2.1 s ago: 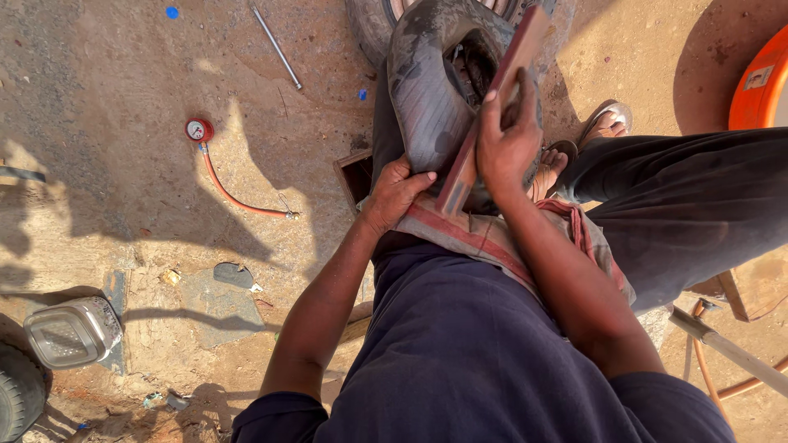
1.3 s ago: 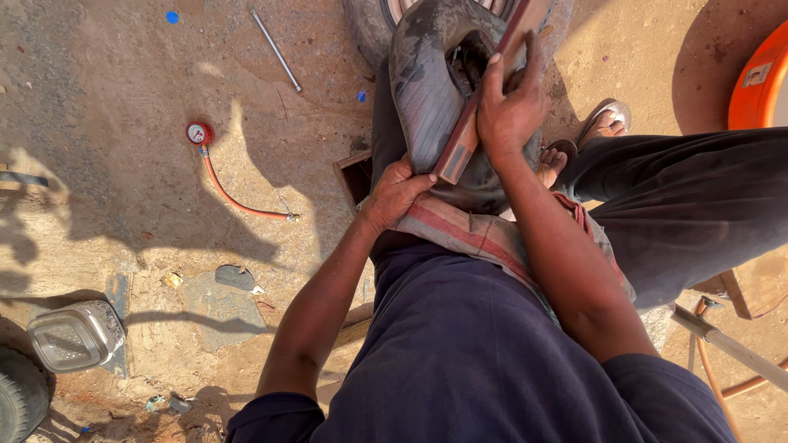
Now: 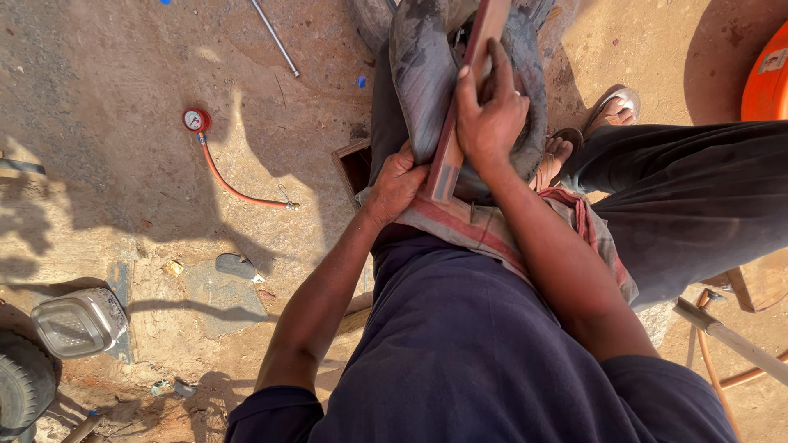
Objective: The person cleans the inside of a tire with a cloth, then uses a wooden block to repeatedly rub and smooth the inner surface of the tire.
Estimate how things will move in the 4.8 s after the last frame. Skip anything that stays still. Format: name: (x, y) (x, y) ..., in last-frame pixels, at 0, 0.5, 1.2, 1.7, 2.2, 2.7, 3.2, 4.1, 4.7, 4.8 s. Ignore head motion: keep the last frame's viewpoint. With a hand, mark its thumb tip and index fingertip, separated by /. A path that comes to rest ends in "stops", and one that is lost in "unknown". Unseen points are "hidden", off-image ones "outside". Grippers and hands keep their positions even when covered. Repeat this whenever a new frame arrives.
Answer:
long wooden sanding block: (469, 89) (479, 83) (468, 133) (458, 140) (446, 141) (446, 140) (453, 122) (455, 122) (495, 79) (506, 80)
left hand: (432, 167)/(445, 149) (435, 164)/(441, 145) (434, 164)/(440, 137) (432, 168)/(440, 136) (431, 169)/(443, 152) (429, 172)/(441, 170) stops
right hand: (466, 83)/(502, 49) (473, 72)/(511, 36) (477, 97)/(511, 66) (462, 119)/(492, 83) (452, 127)/(482, 86) (454, 118)/(482, 84) (460, 111)/(486, 72) (459, 110)/(490, 74) (495, 60)/(529, 30) (509, 57)/(544, 30)

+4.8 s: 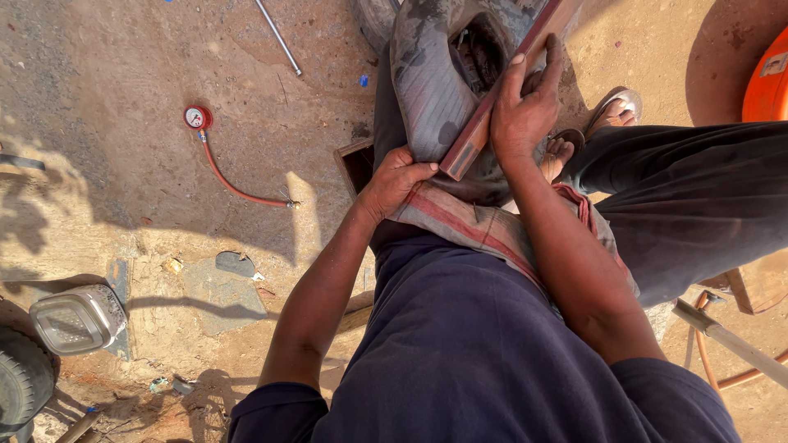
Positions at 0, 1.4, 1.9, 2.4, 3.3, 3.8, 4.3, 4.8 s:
long wooden sanding block: (510, 81) (499, 106) (478, 132) (464, 146) (464, 149) (454, 145) (456, 120) (454, 97)
black rubber inner tube: (456, 86) (458, 82) (461, 81) (464, 79) (466, 84) stops
left hand: (436, 165)/(437, 173) (435, 164)/(440, 165) (435, 165)/(446, 157) (434, 168)/(446, 158) (432, 169)/(442, 163) (437, 167)/(449, 148) (434, 170)/(445, 145) (432, 165)/(438, 166)
right hand: (513, 58)/(548, 32) (500, 91)/(530, 59) (481, 113)/(509, 79) (469, 124)/(500, 88) (488, 99)/(515, 71) (463, 121)/(491, 84) (456, 118)/(485, 80) (455, 98)/(481, 55)

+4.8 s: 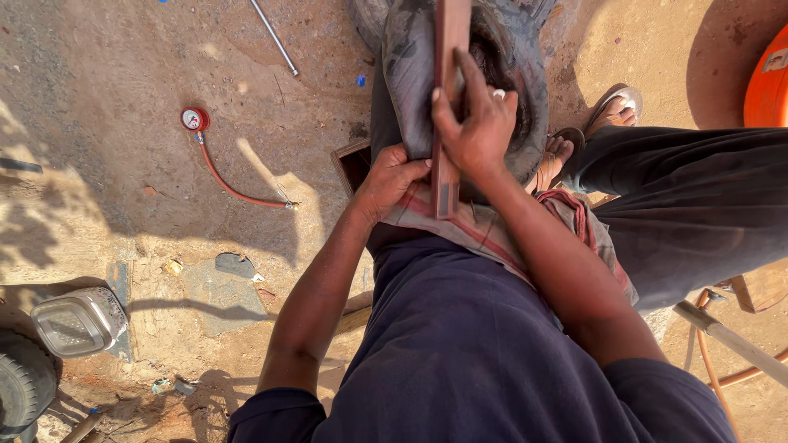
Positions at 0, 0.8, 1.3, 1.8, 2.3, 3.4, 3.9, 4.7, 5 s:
long wooden sanding block: (449, 98) (486, 128) (501, 118) (455, 163) (457, 139) (517, 99) (488, 138) (521, 92) (491, 93)
left hand: (428, 167)/(434, 167) (424, 154)/(430, 134) (431, 159)/(441, 142) (431, 162)/(442, 149) (428, 170)/(441, 156) (422, 170)/(429, 164) (424, 176)/(437, 167) (427, 179)/(439, 169) (429, 185)/(444, 178)
right hand: (450, 99)/(476, 56) (485, 110)/(504, 75) (501, 100)/(546, 60) (469, 135)/(510, 87) (456, 128)/(498, 79) (511, 79)/(561, 45) (489, 118)/(533, 75) (519, 74)/(568, 43) (489, 78)/(533, 41)

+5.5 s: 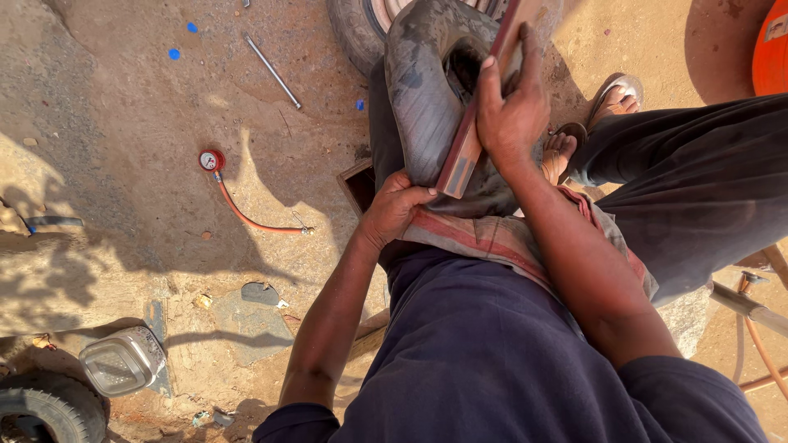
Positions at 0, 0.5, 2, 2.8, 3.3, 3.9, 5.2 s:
long wooden sanding block: (490, 86) (511, 84) (454, 164) (485, 131) (460, 165) (460, 112) (464, 108)
left hand: (431, 191)/(444, 186) (432, 188)/(445, 178) (429, 178)/(435, 161) (431, 175)/(436, 158) (431, 180)/(433, 152) (431, 183)/(441, 160) (432, 182)/(446, 163)
right hand: (486, 65)/(534, 26) (497, 67)/(544, 29) (458, 143)/(489, 98) (485, 110)/(524, 70) (462, 149)/(494, 99) (460, 96)/(495, 55) (459, 97)/(496, 55)

